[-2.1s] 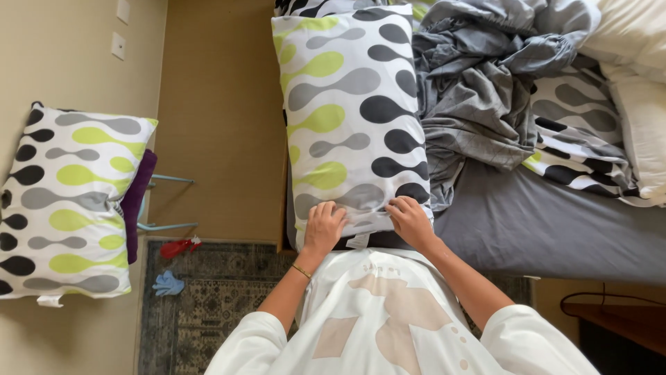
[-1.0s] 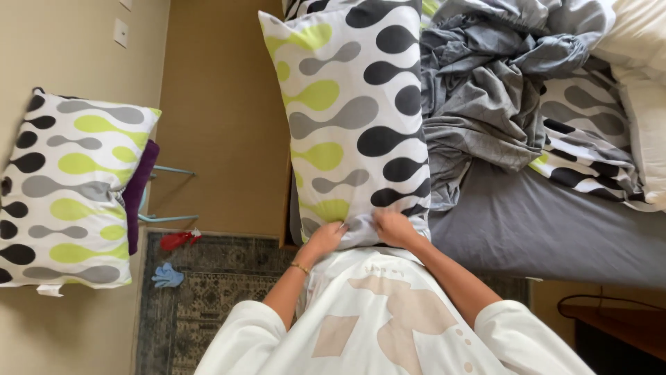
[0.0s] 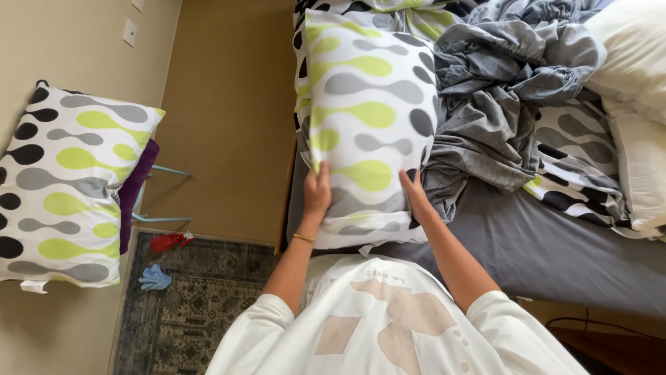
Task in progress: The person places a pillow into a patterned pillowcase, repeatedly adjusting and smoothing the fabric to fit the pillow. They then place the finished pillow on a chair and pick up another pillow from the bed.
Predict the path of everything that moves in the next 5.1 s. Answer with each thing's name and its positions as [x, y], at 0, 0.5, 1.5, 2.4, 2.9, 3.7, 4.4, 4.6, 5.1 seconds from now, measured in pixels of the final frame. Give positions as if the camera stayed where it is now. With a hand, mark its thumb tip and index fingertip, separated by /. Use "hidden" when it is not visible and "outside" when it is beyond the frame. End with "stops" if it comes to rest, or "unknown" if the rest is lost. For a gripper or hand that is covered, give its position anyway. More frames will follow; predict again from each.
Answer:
pillow in green, grey and black patterned pillowcase: [369, 125] [392, 115] [397, 127] [396, 133] [385, 132] [388, 142] [386, 136] [379, 132] [390, 123]
left hand: [327, 164]/[333, 165] [385, 206]/[398, 190] [370, 221]/[366, 235] [366, 271]/[356, 281] [360, 242]/[357, 244] [360, 249]/[368, 258] [363, 259]/[362, 278] [369, 265]/[353, 276] [336, 251]/[339, 228]
right hand: [396, 168]/[416, 159] [405, 230]/[418, 190] [413, 227]/[408, 220] [401, 276]/[398, 280] [418, 236]/[404, 227] [399, 264]/[407, 273] [395, 272]/[395, 282] [421, 177]/[423, 191] [415, 130]/[405, 156]

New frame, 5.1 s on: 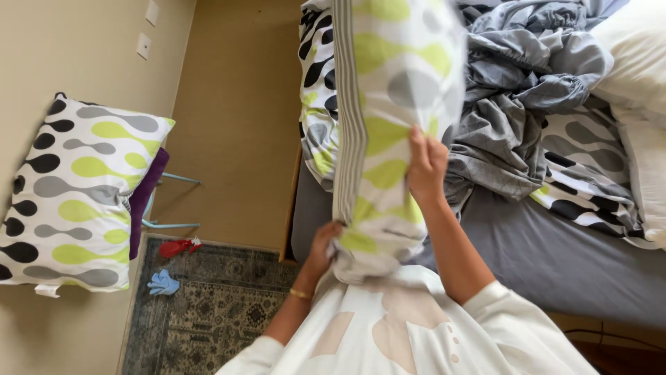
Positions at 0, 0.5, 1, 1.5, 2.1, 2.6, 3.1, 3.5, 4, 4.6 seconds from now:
pillow in green, grey and black patterned pillowcase: [393, 125] [400, 101] [396, 100] [391, 110] [391, 109] [390, 119] [395, 109] [393, 89] [404, 98] [407, 105]
left hand: [340, 253]/[343, 230] [336, 189]/[324, 171] [338, 217]/[343, 213] [336, 235]/[344, 227] [342, 236]/[338, 238] [401, 213]/[394, 208] [330, 173]/[333, 184] [448, 165]/[434, 166] [381, 194]/[395, 178] [376, 197]/[374, 199]
right hand: [418, 132]/[409, 157] [368, 187]/[371, 169] [372, 194]/[374, 195] [375, 227]/[377, 227] [451, 215]/[460, 192] [443, 234]/[442, 226] [395, 176]/[425, 151] [407, 163]/[407, 160] [405, 213]/[413, 201] [411, 207]/[403, 201]

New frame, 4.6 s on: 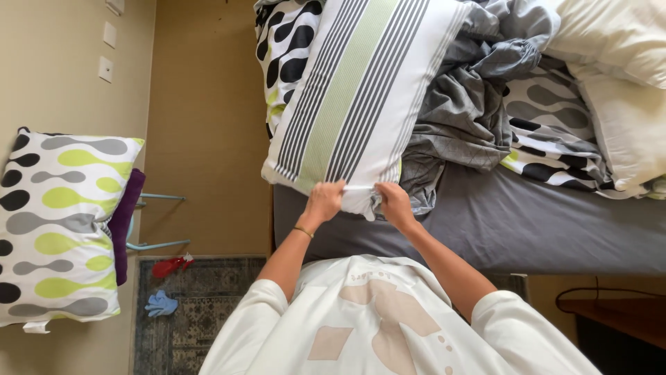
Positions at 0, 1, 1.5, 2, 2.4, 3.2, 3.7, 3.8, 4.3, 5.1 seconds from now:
pillow in green, grey and black patterned pillowcase: [359, 94] [359, 103] [358, 94] [362, 101] [367, 108] [349, 89] [352, 98] [349, 96] [352, 102] [355, 83]
left hand: [344, 189]/[343, 192] [360, 208]/[354, 213] [364, 192]/[362, 193] [342, 208]/[342, 212] [358, 213]/[352, 217] [370, 184]/[368, 188] [354, 195]/[351, 201] [349, 203]/[348, 207] [343, 211]/[337, 218] [318, 192]/[314, 178]
right hand: [379, 194]/[370, 190] [379, 124]/[387, 120] [385, 197]/[378, 188] [364, 227]/[365, 230] [387, 136]/[402, 136] [372, 203]/[381, 182] [380, 193]/[374, 195] [374, 192]/[367, 191] [384, 173]/[400, 173] [352, 196]/[353, 166]

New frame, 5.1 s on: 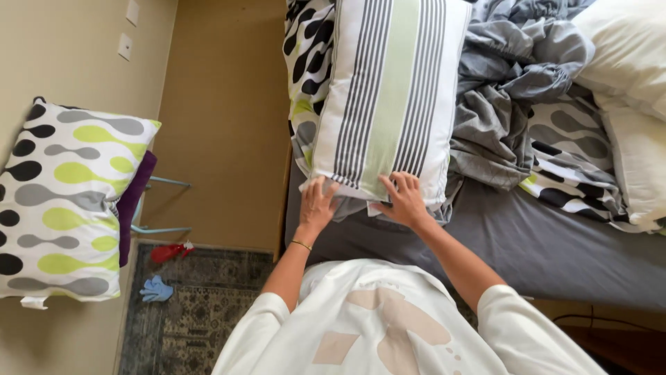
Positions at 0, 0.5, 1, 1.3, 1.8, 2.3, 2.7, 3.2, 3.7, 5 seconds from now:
pillow in green, grey and black patterned pillowcase: [390, 94] [390, 99] [383, 107] [379, 107] [375, 106] [383, 84] [386, 83] [378, 86] [382, 89] [395, 139]
left hand: [339, 197]/[337, 183] [328, 188]/[330, 189] [338, 227]/[337, 228] [339, 231]/[337, 232] [329, 219]/[327, 217] [430, 157]/[421, 148] [431, 167]/[436, 157] [367, 171]/[368, 149] [366, 182]/[370, 173] [374, 260]/[370, 277]
right hand: [374, 205]/[379, 176] [378, 201]/[377, 205] [380, 202]/[377, 207] [385, 217]/[381, 222] [403, 176]/[435, 157] [418, 148]/[435, 138] [425, 163]/[419, 154] [433, 159]/[429, 140] [428, 181]/[421, 178] [423, 271]/[423, 283]

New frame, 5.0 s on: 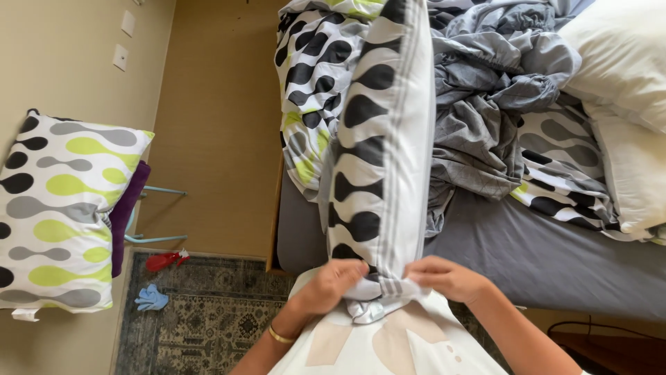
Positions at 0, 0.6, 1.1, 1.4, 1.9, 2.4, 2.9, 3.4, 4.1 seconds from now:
pillow in green, grey and black patterned pillowcase: [383, 151] [375, 161] [355, 141] [344, 128] [346, 133] [345, 132] [347, 137] [349, 145] [366, 117]
left hand: [363, 270]/[360, 288] [376, 308]/[355, 322] [380, 315]/[366, 313] [364, 241]/[358, 220] [351, 228]/[354, 214] [343, 222]/[349, 219] [335, 243]/[331, 250] [316, 239]/[314, 247] [366, 186]/[367, 192]
right hand: [412, 280]/[413, 292] [377, 178]/[408, 199] [439, 139]/[434, 151] [393, 221]/[398, 206] [394, 219]/[388, 209] [391, 231]/[383, 229] [379, 245]/[379, 247] [390, 221]/[393, 223] [390, 190]/[404, 163]

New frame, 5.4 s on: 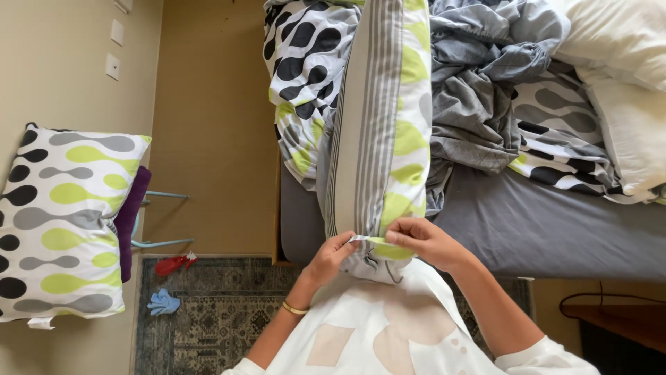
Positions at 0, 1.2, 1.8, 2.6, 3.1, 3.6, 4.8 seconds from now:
pillow in green, grey and black patterned pillowcase: [383, 130] [373, 144] [364, 134] [368, 136] [370, 134] [378, 99] [382, 107]
left hand: [358, 240]/[353, 255] [356, 273]/[347, 286] [354, 233]/[354, 243] [361, 275]/[363, 279] [358, 270]/[365, 270] [326, 212]/[326, 211] [348, 224]/[352, 222]
right hand: [387, 236]/[389, 245] [403, 287]/[397, 262] [412, 245]/[400, 237] [422, 179]/[418, 182] [428, 96]/[420, 117] [355, 165]/[356, 156] [384, 195]/[379, 194]

